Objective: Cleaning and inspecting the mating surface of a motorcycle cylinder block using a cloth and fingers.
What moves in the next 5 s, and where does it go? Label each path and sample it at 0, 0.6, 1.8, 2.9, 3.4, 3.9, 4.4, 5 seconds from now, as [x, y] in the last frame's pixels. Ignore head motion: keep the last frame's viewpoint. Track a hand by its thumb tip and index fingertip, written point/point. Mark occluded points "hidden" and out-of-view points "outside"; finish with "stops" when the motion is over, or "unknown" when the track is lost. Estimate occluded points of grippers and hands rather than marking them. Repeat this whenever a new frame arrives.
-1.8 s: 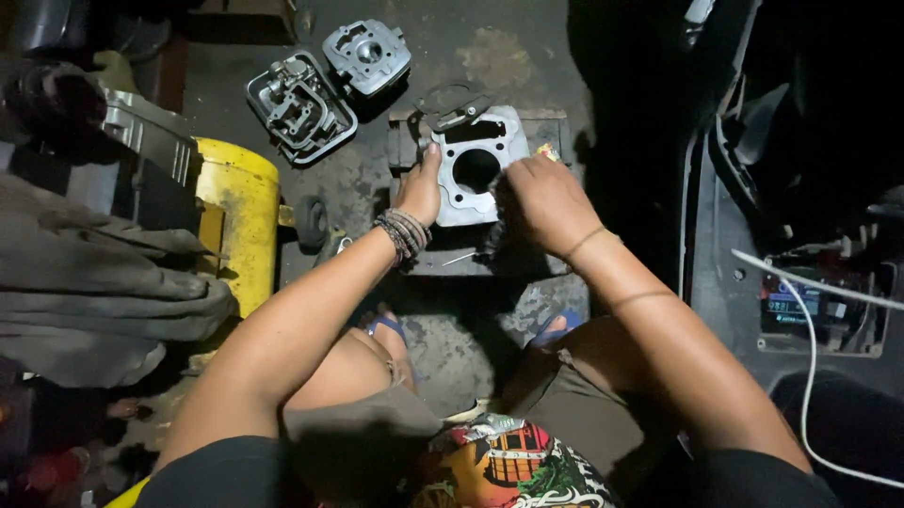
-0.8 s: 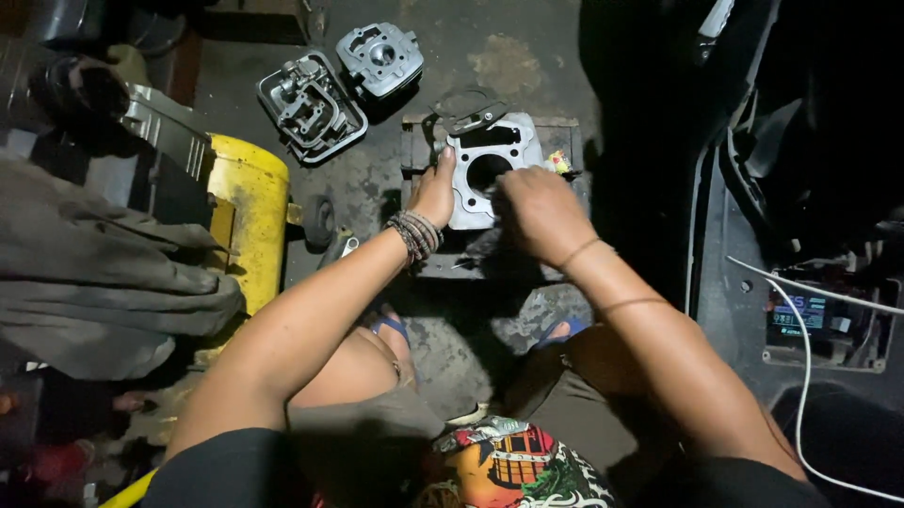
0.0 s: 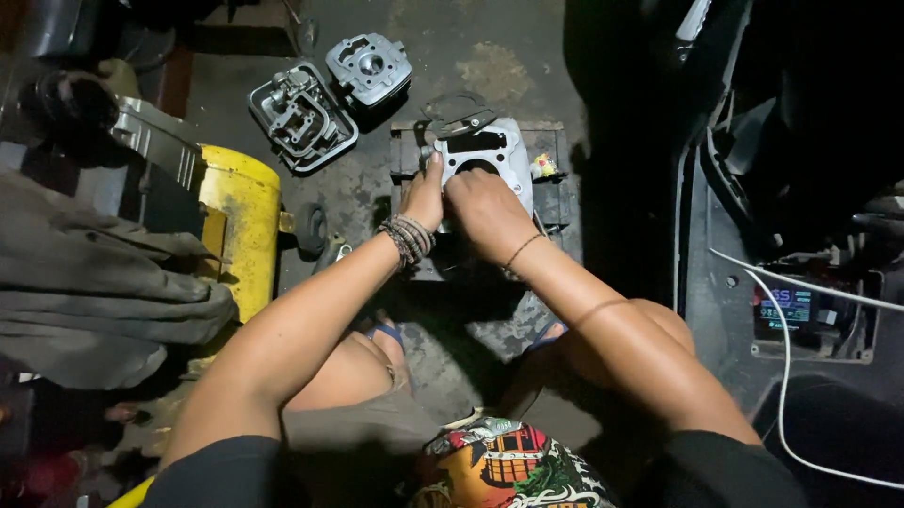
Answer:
dirty grey cloth: [458, 244] [457, 242] [494, 228] [507, 222] [495, 220] [492, 222] [479, 230] [498, 223]
right hand: [454, 195]/[454, 195] [455, 194]/[457, 194] [493, 187]/[496, 193] [516, 189]/[517, 189] [507, 193]/[507, 195] [499, 190]/[499, 192] [485, 192]/[485, 195] [505, 189]/[505, 191]

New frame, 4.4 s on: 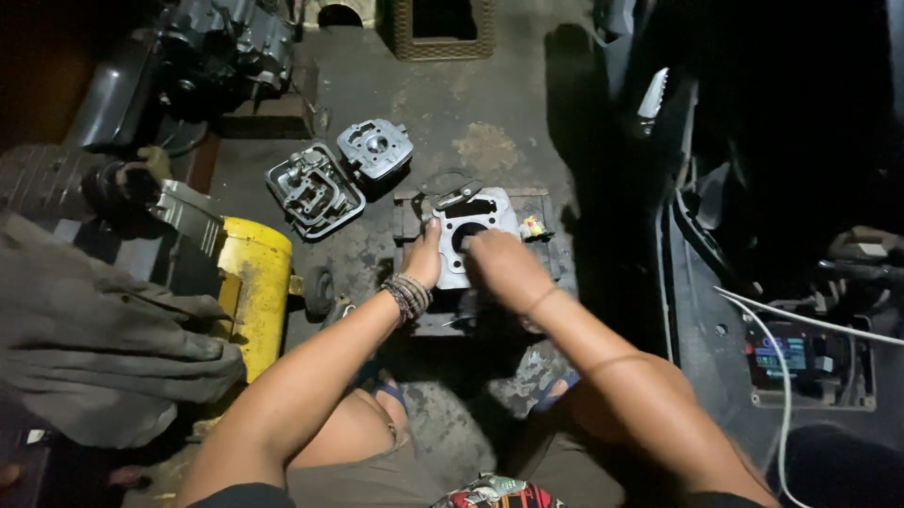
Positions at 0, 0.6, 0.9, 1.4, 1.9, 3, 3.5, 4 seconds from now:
dirty grey cloth: [473, 286] [490, 279] [453, 297] [471, 284] [493, 283] [465, 281] [477, 284] [483, 277]
right hand: [476, 252]/[477, 254] [495, 249]/[495, 250] [446, 254]/[448, 253] [472, 251]/[474, 254] [495, 250]/[496, 257] [468, 250]/[469, 255] [477, 247]/[478, 251] [486, 246]/[486, 250]

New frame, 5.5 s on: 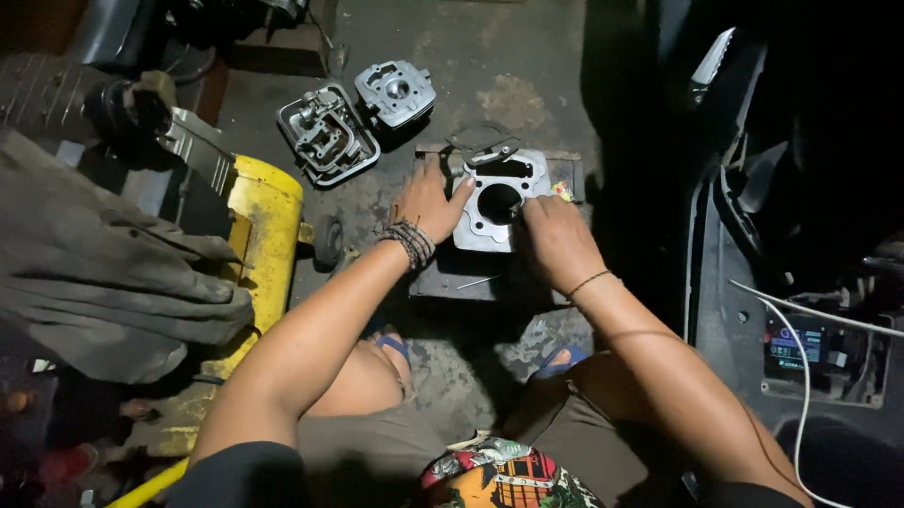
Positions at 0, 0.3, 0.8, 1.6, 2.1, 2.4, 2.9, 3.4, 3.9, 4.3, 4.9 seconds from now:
dirty grey cloth: [520, 243] [487, 251] [476, 254] [524, 240] [520, 240] [469, 255] [469, 253] [473, 248] [467, 243] [517, 243] [581, 211]
left hand: [473, 175]/[432, 157] [472, 179]/[466, 155] [473, 185]/[474, 156] [477, 175]/[476, 157] [480, 173]/[466, 163] [477, 175]/[474, 179] [473, 170]/[466, 186] [469, 167]/[466, 186] [470, 162]/[464, 180] [470, 165]/[463, 183] [468, 167]/[454, 165]
right hand: [526, 217]/[529, 217] [484, 223]/[488, 223] [476, 226]/[480, 227] [533, 217]/[534, 218] [525, 236]/[522, 220] [467, 224]/[468, 223] [467, 216]/[470, 220] [479, 217]/[479, 220] [472, 220]/[474, 226] [526, 208]/[525, 217] [600, 193]/[603, 190]

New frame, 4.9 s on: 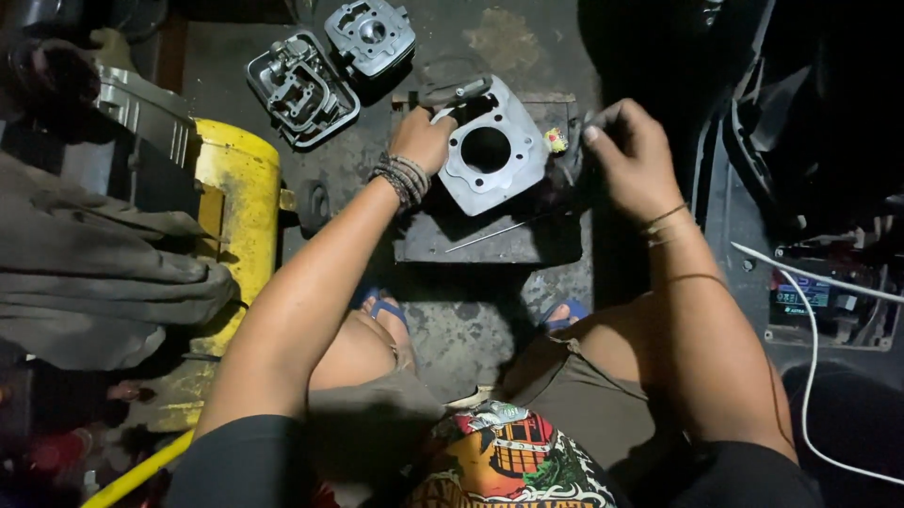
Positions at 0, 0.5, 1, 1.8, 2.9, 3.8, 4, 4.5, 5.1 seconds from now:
dirty grey cloth: [571, 159] [563, 140] [505, 165] [525, 141] [520, 141] [509, 125] [502, 174] stops
left hand: [446, 117]/[432, 115] [440, 136]/[435, 169] [475, 127]/[432, 162] [476, 127]/[433, 167] [479, 131]/[438, 159] stops
right hand: [592, 139]/[595, 134] [576, 127]/[581, 125] [508, 169]/[516, 149] [532, 146]/[547, 140] [522, 137]/[535, 126] [521, 110]/[525, 112] [512, 167]/[515, 167] [512, 164]/[517, 163] [519, 154]/[521, 157]

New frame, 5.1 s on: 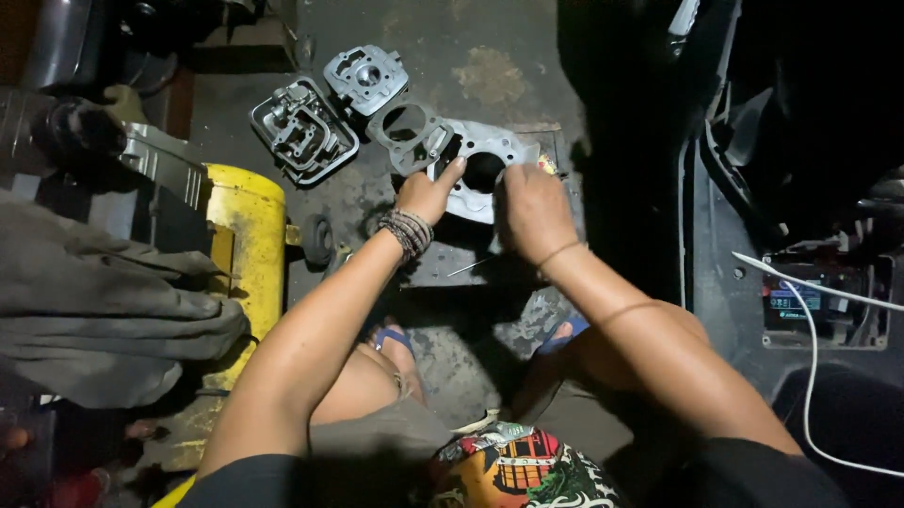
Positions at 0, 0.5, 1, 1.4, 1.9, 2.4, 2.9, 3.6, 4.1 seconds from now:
dirty grey cloth: [500, 200] [501, 204] [508, 205] [520, 204] [551, 160] [521, 163] [513, 175] [509, 177] [508, 182]
right hand: [512, 182]/[514, 185] [513, 186]/[515, 189] [523, 186]/[520, 192] [533, 168]/[535, 174] [570, 139]/[581, 133] [526, 159]/[531, 146] [526, 147]/[526, 151] [522, 153]/[520, 153] [520, 158]/[518, 154]

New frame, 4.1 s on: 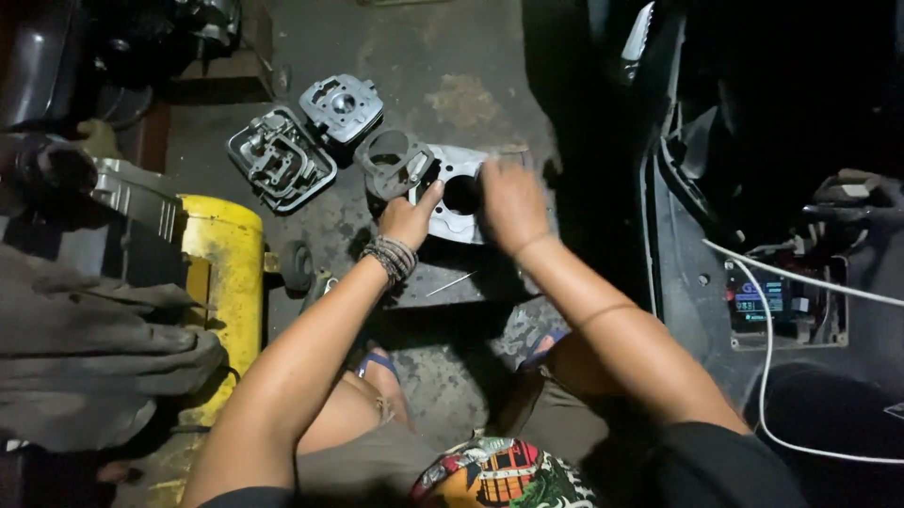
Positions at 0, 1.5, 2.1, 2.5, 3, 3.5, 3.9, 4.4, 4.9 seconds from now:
dirty grey cloth: [482, 198] [526, 176] [500, 194] [499, 188] [487, 178] [492, 191] [490, 172] [493, 178] [493, 157]
right hand: [492, 175]/[490, 171] [539, 153]/[550, 147] [501, 221]/[496, 183] [514, 176]/[515, 157] [502, 212]/[502, 192] [499, 187]/[494, 185] [500, 169]/[495, 146] [499, 174]/[506, 155] [500, 155]/[512, 148]

